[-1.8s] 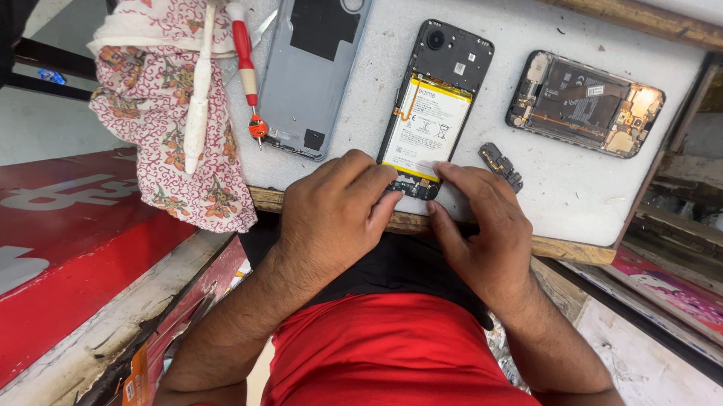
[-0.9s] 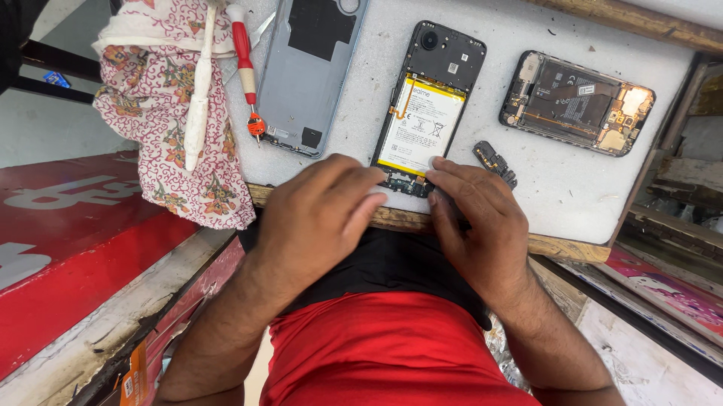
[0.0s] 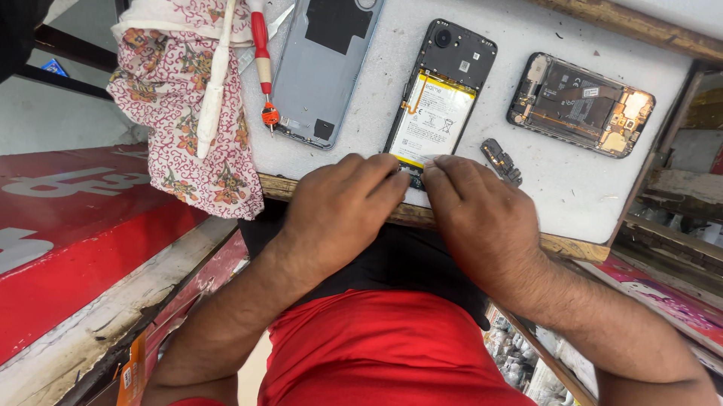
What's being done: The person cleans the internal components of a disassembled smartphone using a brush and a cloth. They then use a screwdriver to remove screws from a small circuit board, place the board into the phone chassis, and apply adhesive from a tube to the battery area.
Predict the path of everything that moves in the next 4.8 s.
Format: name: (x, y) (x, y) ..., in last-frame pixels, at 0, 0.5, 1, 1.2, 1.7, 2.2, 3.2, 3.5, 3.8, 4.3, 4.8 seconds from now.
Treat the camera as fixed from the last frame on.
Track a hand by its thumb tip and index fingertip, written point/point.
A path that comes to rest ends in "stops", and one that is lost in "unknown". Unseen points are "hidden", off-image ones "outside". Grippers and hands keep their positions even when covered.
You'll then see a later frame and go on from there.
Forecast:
small flat grey metal blade: hidden hidden hidden hidden (354, 177) (392, 174) hidden hidden hidden hidden hidden
left hand: (396, 193)/(400, 176) (399, 185)/(403, 175) (401, 189)/(407, 175) (391, 188)/(393, 171) (351, 184)/(336, 172) (389, 197)/(389, 175) (402, 197)/(398, 183) (394, 182)/(392, 172) (397, 179)/(394, 170) (403, 182)/(402, 170) (388, 184)/(383, 164)
right hand: (439, 187)/(433, 166) (441, 183)/(437, 165) (436, 187)/(436, 171) (437, 184)/(436, 170) (435, 172)/(438, 164) (438, 173)/(441, 163) (441, 176)/(445, 165) (440, 177)/(440, 168) (441, 182)/(434, 171) (424, 192)/(430, 173) (430, 184)/(430, 170)

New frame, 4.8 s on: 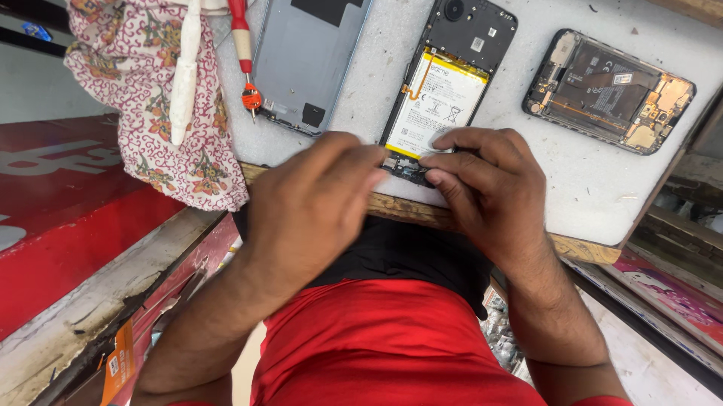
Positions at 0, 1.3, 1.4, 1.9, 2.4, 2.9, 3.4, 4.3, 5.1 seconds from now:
left hand: (382, 177)/(376, 155) (416, 187)/(416, 148) (411, 186)/(412, 148) (420, 179)/(417, 165) (413, 195)/(398, 159) (413, 197)/(397, 172) (405, 188)/(400, 172) (412, 196)/(402, 167) (407, 193)/(403, 169)
right hand: (430, 175)/(430, 160) (435, 180)/(446, 166) (435, 179)/(445, 166) (434, 180)/(445, 169) (441, 177)/(446, 178) (435, 196)/(440, 192) (438, 184)/(445, 171) (440, 187)/(445, 189) (439, 196)/(446, 188)

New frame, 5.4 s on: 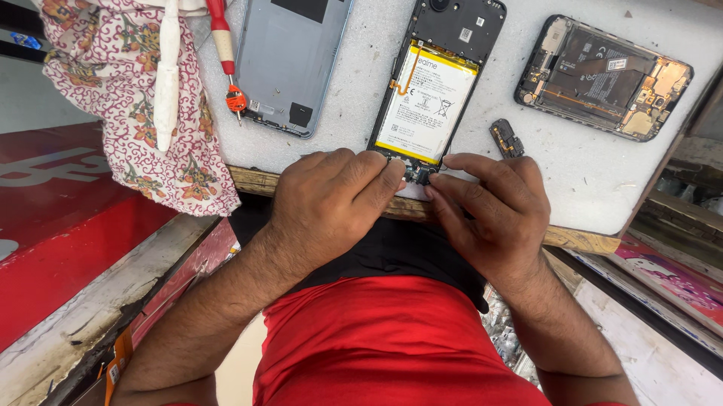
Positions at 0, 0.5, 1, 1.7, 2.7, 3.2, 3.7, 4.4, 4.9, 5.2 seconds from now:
left hand: (399, 187)/(396, 163) (396, 181)/(396, 162) (393, 185)/(391, 161) (384, 179)/(392, 162) (394, 185)/(395, 162) (396, 181)/(393, 157) (371, 199)/(391, 175) (383, 200)/(400, 169) (390, 206)/(397, 174) (396, 204)/(404, 172)
right hand: (432, 189)/(438, 177) (431, 190)/(437, 181) (427, 189)/(436, 174) (430, 190)/(434, 181) (425, 188)/(427, 184) (423, 189)/(429, 187) (422, 188)/(423, 181) (430, 194)/(427, 180) stops

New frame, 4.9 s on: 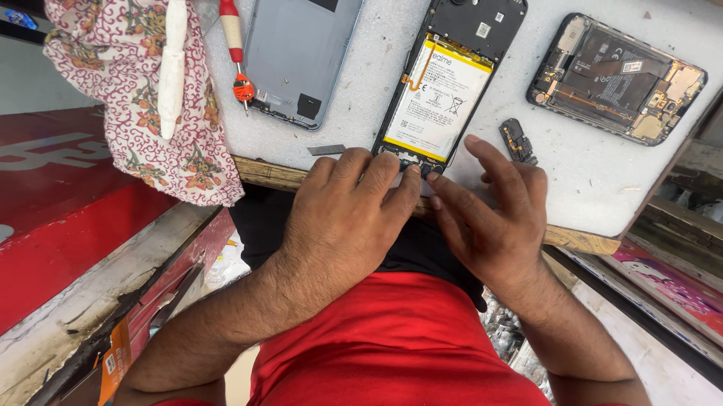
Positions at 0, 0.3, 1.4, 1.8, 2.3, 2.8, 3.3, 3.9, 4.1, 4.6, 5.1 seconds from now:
small flat grey metal blade: (328, 149) (328, 149) (328, 149) (328, 149) (328, 149) (378, 167) (427, 185) (429, 185) (430, 185) hidden hidden
left hand: (398, 202)/(406, 170) (404, 200)/(413, 168) (410, 201)/(418, 159) (239, 132)/(231, 115) (323, 167)/(314, 142) (359, 167)/(364, 140) (414, 172)/(412, 163) (418, 172)/(414, 163) (419, 174)/(413, 164) (424, 179)/(419, 166) (416, 169)/(405, 164)

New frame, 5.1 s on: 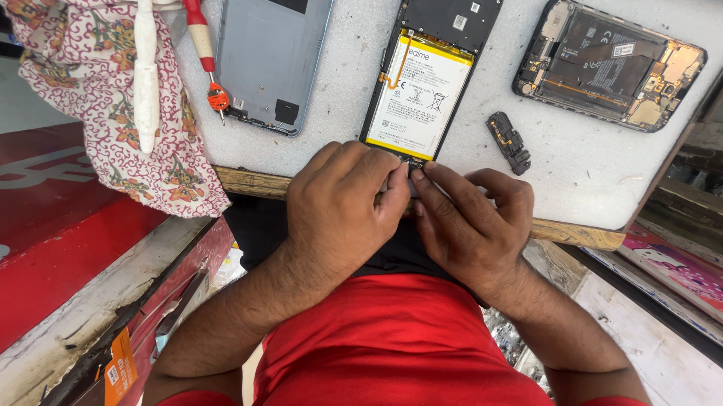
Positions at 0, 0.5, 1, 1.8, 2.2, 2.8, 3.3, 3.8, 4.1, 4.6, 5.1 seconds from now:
left hand: (399, 170)/(387, 166) (400, 204)/(400, 193) (396, 206)/(399, 186) (396, 213)/(395, 201) (408, 225)/(402, 203) (407, 221)/(404, 204) (407, 222)/(404, 195) (404, 218)/(402, 192) (402, 219)/(403, 199) (395, 216)/(402, 186) (292, 159)/(284, 150)
right hand: (422, 195)/(420, 176) (416, 196)/(418, 175) (422, 203)/(420, 177) (417, 202)/(422, 176) (417, 202)/(424, 178) outside unknown

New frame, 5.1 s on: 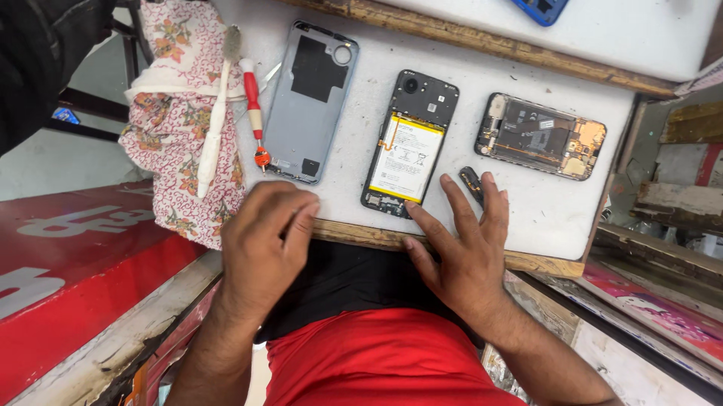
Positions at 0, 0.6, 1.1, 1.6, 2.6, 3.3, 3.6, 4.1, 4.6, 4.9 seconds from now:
red and cream screwdriver with orange magnet: (254, 115) (254, 115) (254, 115) (254, 115) (228, 116) (290, 225) (289, 199) (369, 158) (372, 153) (362, 151)
small black speaker module: (471, 183) (471, 183) (471, 183) (471, 183) (471, 183) (471, 183) (471, 183) (483, 193) hidden hidden
left hand: (312, 204)/(306, 196) (245, 129)/(238, 134) (265, 71)/(257, 76) outside/(207, 16) (242, 136)/(229, 121) (313, 227)/(277, 207) (297, 222)/(272, 177) (365, 181)/(357, 146) (372, 185)/(364, 153) (359, 172)/(350, 123)
right hand: (409, 241)/(413, 209) (405, 241)/(407, 215) (405, 246)/(404, 223) (408, 237)/(408, 214) (405, 239)/(406, 216) (406, 247)/(404, 238) (470, 237)/(462, 236) (489, 221)/(500, 206) (471, 203)/(466, 177) (424, 172)/(425, 132)

